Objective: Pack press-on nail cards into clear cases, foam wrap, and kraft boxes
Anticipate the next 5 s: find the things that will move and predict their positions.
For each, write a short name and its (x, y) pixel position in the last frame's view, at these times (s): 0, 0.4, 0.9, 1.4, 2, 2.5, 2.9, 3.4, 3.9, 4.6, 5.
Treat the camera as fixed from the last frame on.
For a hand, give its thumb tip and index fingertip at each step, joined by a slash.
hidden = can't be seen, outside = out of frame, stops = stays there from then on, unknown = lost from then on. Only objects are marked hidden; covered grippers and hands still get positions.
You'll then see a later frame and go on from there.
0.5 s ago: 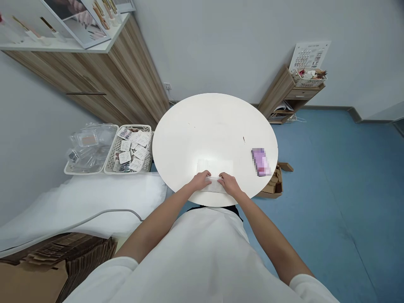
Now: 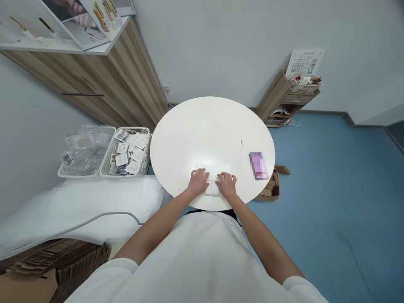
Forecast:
white foam-wrapped nail case: (213, 181) (212, 182) (211, 183) (212, 182) (206, 182) (207, 183) (206, 183) (212, 181) (213, 180) (212, 183) (210, 192)
left hand: (209, 184)/(209, 178) (206, 196)/(209, 186) (207, 196)/(211, 185) (210, 200)/(214, 188) (210, 201)/(213, 186) (208, 207)/(213, 195) (198, 195)/(186, 186) (207, 191)/(206, 186) (212, 188)/(215, 188) (209, 195)/(214, 186) (207, 205)/(212, 194)
right hand: (218, 182)/(218, 180) (216, 197)/(216, 189) (217, 196)/(215, 188) (225, 192)/(234, 185) (216, 183)/(215, 184) (216, 189)/(216, 182) (214, 193)/(214, 183) (213, 193)/(213, 183) (215, 190)/(214, 183) (212, 201)/(211, 185) (213, 206)/(210, 193)

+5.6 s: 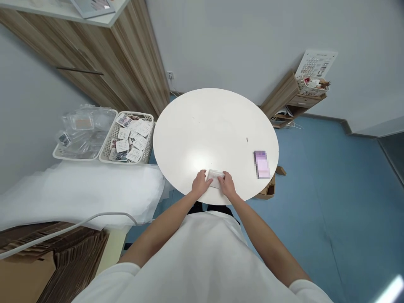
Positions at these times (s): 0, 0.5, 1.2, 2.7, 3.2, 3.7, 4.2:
white foam-wrapped nail case: (215, 178) (214, 178) (213, 178) (168, 137) stops
left hand: (212, 180)/(206, 173) (212, 187)/(212, 180) (206, 180)/(205, 176) (165, 145)/(159, 136) (160, 157)/(155, 150) (128, 225)/(129, 218) outside
right hand: (220, 177)/(222, 173) (219, 192)/(217, 182) (221, 186)/(220, 179) (167, 145)/(175, 136) (177, 158)/(181, 149) (156, 195)/(155, 191) (75, 259)/(62, 254)

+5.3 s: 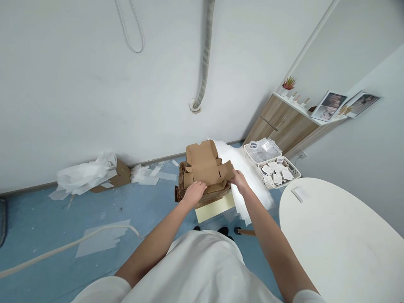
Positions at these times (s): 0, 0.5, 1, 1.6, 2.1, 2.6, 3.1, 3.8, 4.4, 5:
kraft cardboard mailer box: (206, 166) (206, 166) (208, 165) (235, 170) (311, 209) (329, 258) (325, 259) (336, 269) (339, 268) (340, 267)
left hand: (206, 187)/(205, 191) (204, 184)/(204, 186) (203, 184)/(206, 184) (219, 191)/(209, 180) (292, 223)/(283, 214) (311, 245)/(306, 227) (304, 235)/(299, 219) (316, 245)/(303, 223) (324, 262)/(304, 235) (311, 260)/(328, 242)
right hand: (233, 170)/(230, 171) (217, 198)/(218, 196) (237, 174)/(230, 175) (262, 184)/(264, 174) (346, 254)/(345, 241) outside/(370, 300) (351, 295)/outside outside (374, 297)/(367, 297) (375, 292)/(366, 291)

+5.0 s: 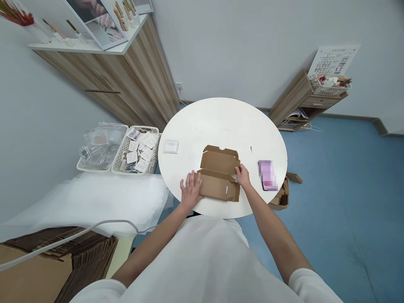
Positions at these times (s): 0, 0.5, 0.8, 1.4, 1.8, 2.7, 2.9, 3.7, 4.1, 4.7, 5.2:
left hand: (204, 195)/(199, 173) (206, 197)/(212, 174) (206, 196)/(213, 173) (191, 185)/(190, 177) (202, 185)/(198, 177) (196, 183)/(197, 181) (197, 184)/(198, 183) (212, 197)/(204, 172) (211, 197)/(206, 172) (211, 201)/(207, 174) (211, 201)/(206, 174)
right hand: (236, 167)/(235, 170) (233, 170)/(236, 164) (221, 197)/(221, 173) (219, 194)/(218, 173) (216, 195)/(217, 173) (218, 198)/(217, 172) (220, 196)/(217, 173) (221, 198)/(218, 175) (238, 190)/(242, 182) (227, 190)/(230, 185) (229, 190)/(231, 189)

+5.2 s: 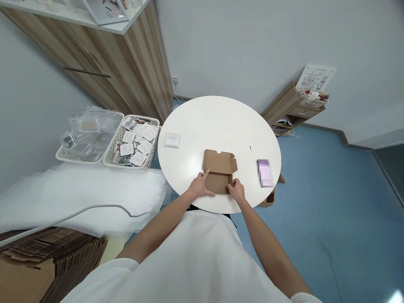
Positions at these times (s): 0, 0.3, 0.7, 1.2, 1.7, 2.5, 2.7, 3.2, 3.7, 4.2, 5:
white foam-wrapped nail case: (172, 141) (172, 141) (172, 141) (172, 141) (172, 141) (172, 141) (172, 141) (172, 141) (213, 160) (225, 176) (233, 173)
left hand: (215, 196)/(209, 169) (216, 196)/(209, 170) (213, 198)/(209, 169) (209, 189)/(200, 172) (207, 183)/(203, 173) (183, 163)/(176, 160) (171, 151)/(164, 150) (168, 146)/(168, 140) (206, 168)/(206, 158) (217, 185)/(215, 174) (210, 155)/(208, 157)
right hand: (231, 186)/(233, 185) (230, 186)/(232, 185) (227, 184)/(231, 180) (226, 186)/(232, 179) (230, 184)/(232, 179) (210, 173)/(211, 162) (189, 154)/(190, 150) (178, 146)/(180, 140) (218, 171)/(221, 162) (226, 184)/(224, 176) (243, 161)/(238, 165)

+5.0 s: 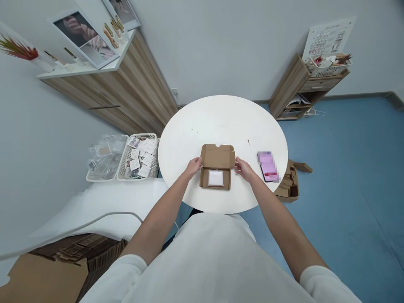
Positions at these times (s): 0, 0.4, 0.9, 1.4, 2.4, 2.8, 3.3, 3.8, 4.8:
kraft cardboard mailer box: (217, 167) (216, 161) (215, 170) (216, 176) (216, 174) (217, 170) (217, 165) (218, 165) (217, 182)
left hand: (201, 158)/(202, 160) (202, 156)/(205, 154) (199, 178)/(201, 162) (196, 175)/(197, 170) (203, 188)/(203, 174) (204, 171)/(203, 164) (205, 166)/(204, 159) (206, 166)/(204, 161) (208, 188)/(201, 182)
right hand: (236, 158)/(233, 162) (231, 158)/(230, 152) (231, 175)/(230, 160) (238, 177)/(233, 171) (231, 187)/(231, 175) (234, 166)/(231, 165) (232, 161)/(229, 157) (232, 163)/(230, 157) (230, 190)/(234, 186)

